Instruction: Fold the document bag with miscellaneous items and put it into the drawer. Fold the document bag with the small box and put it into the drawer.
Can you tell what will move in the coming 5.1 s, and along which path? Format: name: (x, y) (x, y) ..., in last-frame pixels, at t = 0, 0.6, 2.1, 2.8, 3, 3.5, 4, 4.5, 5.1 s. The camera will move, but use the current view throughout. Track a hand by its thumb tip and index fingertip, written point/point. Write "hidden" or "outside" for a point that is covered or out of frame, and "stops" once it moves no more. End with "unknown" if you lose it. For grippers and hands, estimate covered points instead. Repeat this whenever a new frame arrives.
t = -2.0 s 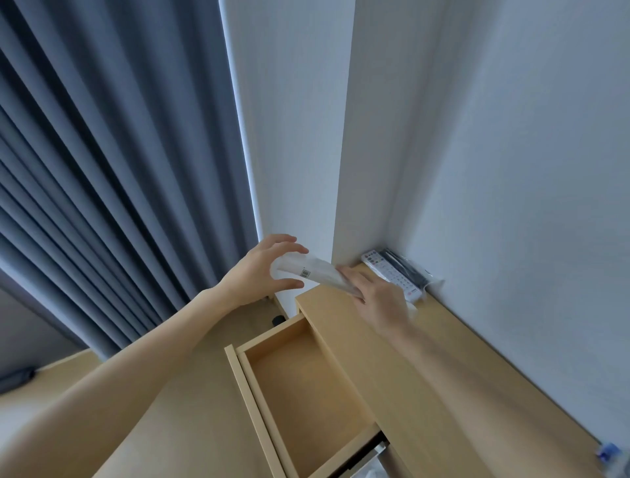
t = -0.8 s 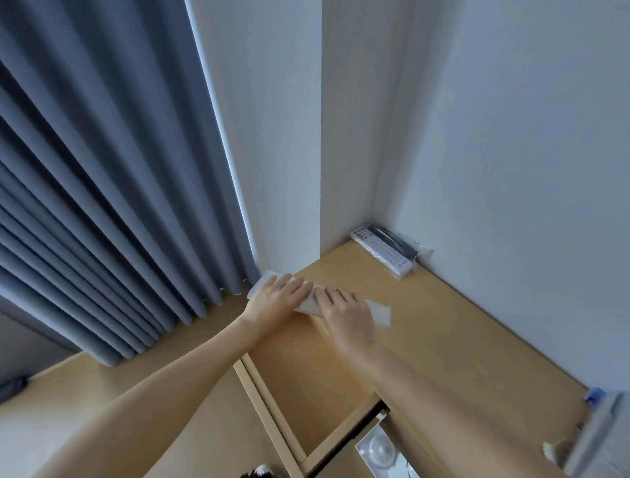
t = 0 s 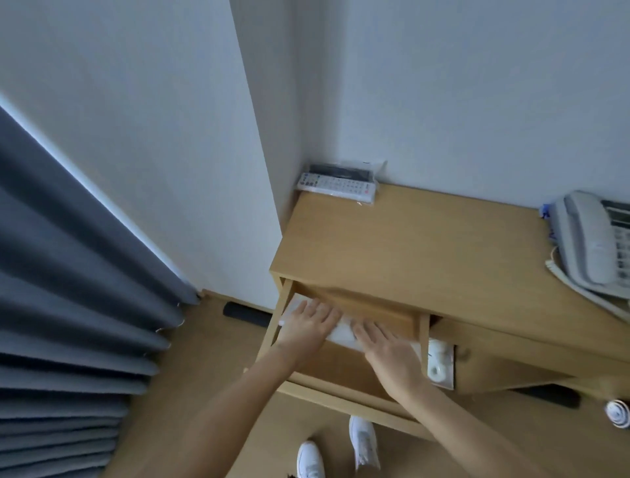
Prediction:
folded translucent document bag: (346, 331) (346, 316) (348, 319) (347, 317) (347, 317) (347, 316) (340, 323) (340, 323) hidden
left hand: (312, 348)/(334, 317) (320, 319)/(332, 308) (321, 342)/(337, 319) (324, 341)/(330, 320) (324, 341)/(329, 322) (323, 340)/(329, 318) (315, 340)/(319, 321) (404, 343)/(414, 304) outside
right hand: (375, 370)/(359, 325) (364, 326)/(351, 311) (355, 340)/(347, 311) (355, 349)/(350, 317) (357, 348)/(352, 321) (357, 349)/(352, 322) (359, 357)/(355, 324) (456, 349)/(471, 309) unknown

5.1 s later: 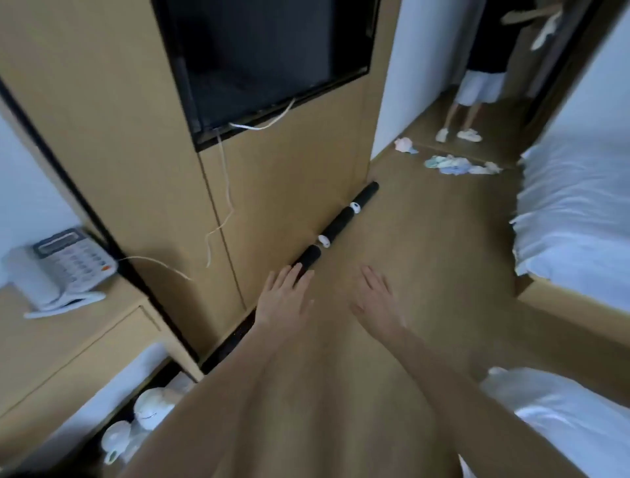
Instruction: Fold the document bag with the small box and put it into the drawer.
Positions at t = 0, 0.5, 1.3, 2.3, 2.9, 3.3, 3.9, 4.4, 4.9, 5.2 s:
left hand: (312, 291)/(310, 262) (528, 286)/(541, 264) outside outside outside outside outside outside outside outside
right hand: (352, 295)/(354, 260) (560, 313)/(586, 282) outside outside outside outside outside outside outside outside

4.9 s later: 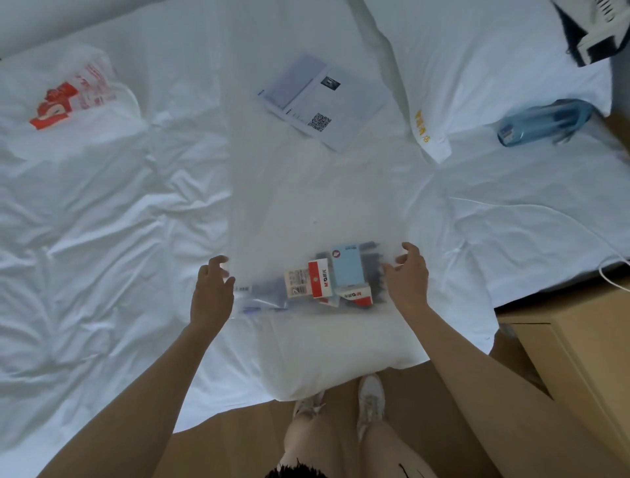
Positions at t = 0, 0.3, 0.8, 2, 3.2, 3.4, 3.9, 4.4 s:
clear document bag with small blue and red packs: (313, 248) (307, 236) (310, 62) hidden outside outside hidden hidden
left hand: (229, 279)/(227, 260) (203, 237)/(209, 216) outside unknown
right hand: (386, 263)/(404, 243) (392, 254)/(394, 242) (394, 188)/(405, 182) (514, 71)/(522, 59) (452, 41)/(440, 11) outside outside outside

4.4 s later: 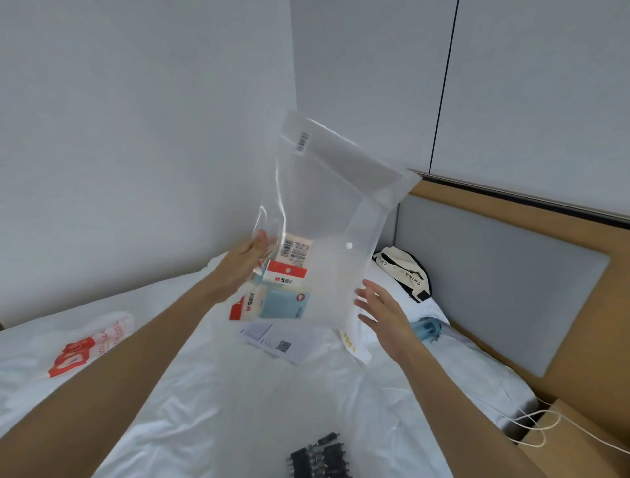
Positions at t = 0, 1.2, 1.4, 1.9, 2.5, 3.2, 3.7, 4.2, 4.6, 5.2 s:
clear document bag with small blue and red packs: (320, 229) (304, 207) (304, 191) (323, 182) (343, 143) (351, 162) (354, 166) (353, 164) (359, 134) (339, 150)
left hand: (267, 230)/(284, 238) (241, 214)/(261, 214) (236, 195)/(258, 197) (254, 198)/(276, 199) (263, 177)/(291, 181) (319, 222)/(315, 218) (322, 220)/(316, 225) (317, 222)/(316, 223) (283, 180)/(307, 193) (300, 200)/(308, 206)
right hand: (367, 289)/(363, 282) (350, 255)/(333, 255) (358, 231)/(342, 234) (371, 226)/(359, 230) (396, 202)/(385, 215) (383, 233)/(383, 231) (381, 230)/(381, 230) (382, 250)/(383, 245) (414, 207)/(396, 218) (387, 212)/(366, 219)

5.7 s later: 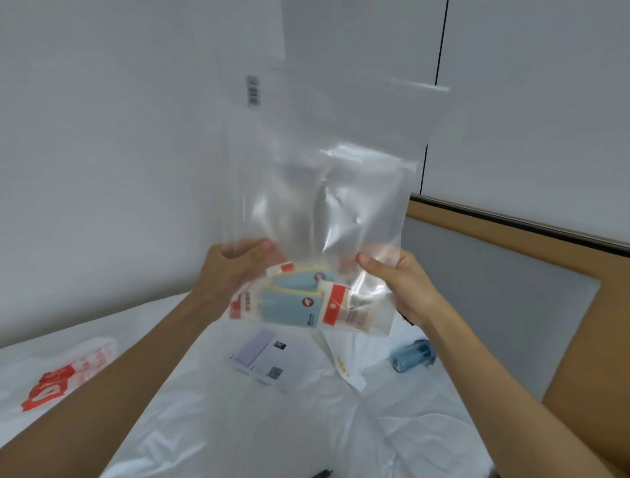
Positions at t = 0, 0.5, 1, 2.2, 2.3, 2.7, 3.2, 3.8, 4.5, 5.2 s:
clear document bag with small blue and red packs: (323, 205) (321, 211) (325, 234) (329, 235) (328, 236) (325, 228) (323, 219) (320, 232) (347, 339) (365, 346)
left hand: (270, 246)/(277, 244) (285, 257)/(287, 256) (291, 268)/(291, 269) (290, 286)/(299, 273) (290, 290)/(296, 277) (272, 279)/(282, 267) (268, 282)/(277, 273) (274, 287)/(286, 271) (268, 279)/(277, 283) (258, 288)/(271, 278)
right hand: (359, 256)/(351, 264) (353, 260)/(353, 267) (361, 292)/(358, 285) (373, 287)/(368, 273) (372, 286)/(368, 272) (378, 288)/(363, 271) (364, 277)/(363, 266) (363, 283)/(354, 264) (382, 289)/(376, 270) (399, 270)/(404, 266)

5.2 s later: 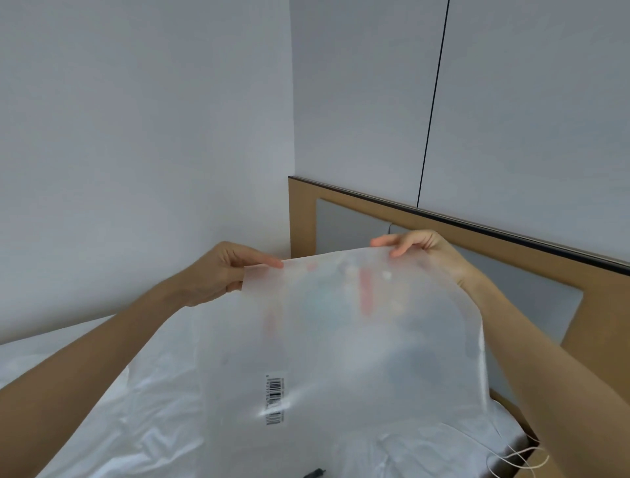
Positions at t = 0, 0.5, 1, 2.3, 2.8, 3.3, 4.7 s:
clear document bag with small blue and red packs: (359, 330) (365, 319) (346, 325) (337, 330) (347, 310) (345, 325) (363, 303)
left hand: (266, 278)/(279, 268) (259, 263)/(279, 265) (327, 285)/(337, 261) (324, 312)/(327, 295) (346, 304)/(341, 281) (348, 314)/(346, 287) (349, 307)/(366, 272)
right hand: (391, 266)/(395, 260) (398, 261)/(400, 252) (379, 263)/(379, 258) (403, 270)/(386, 255) (378, 310)/(378, 293) (371, 321)/(376, 303) (378, 319)/(369, 312)

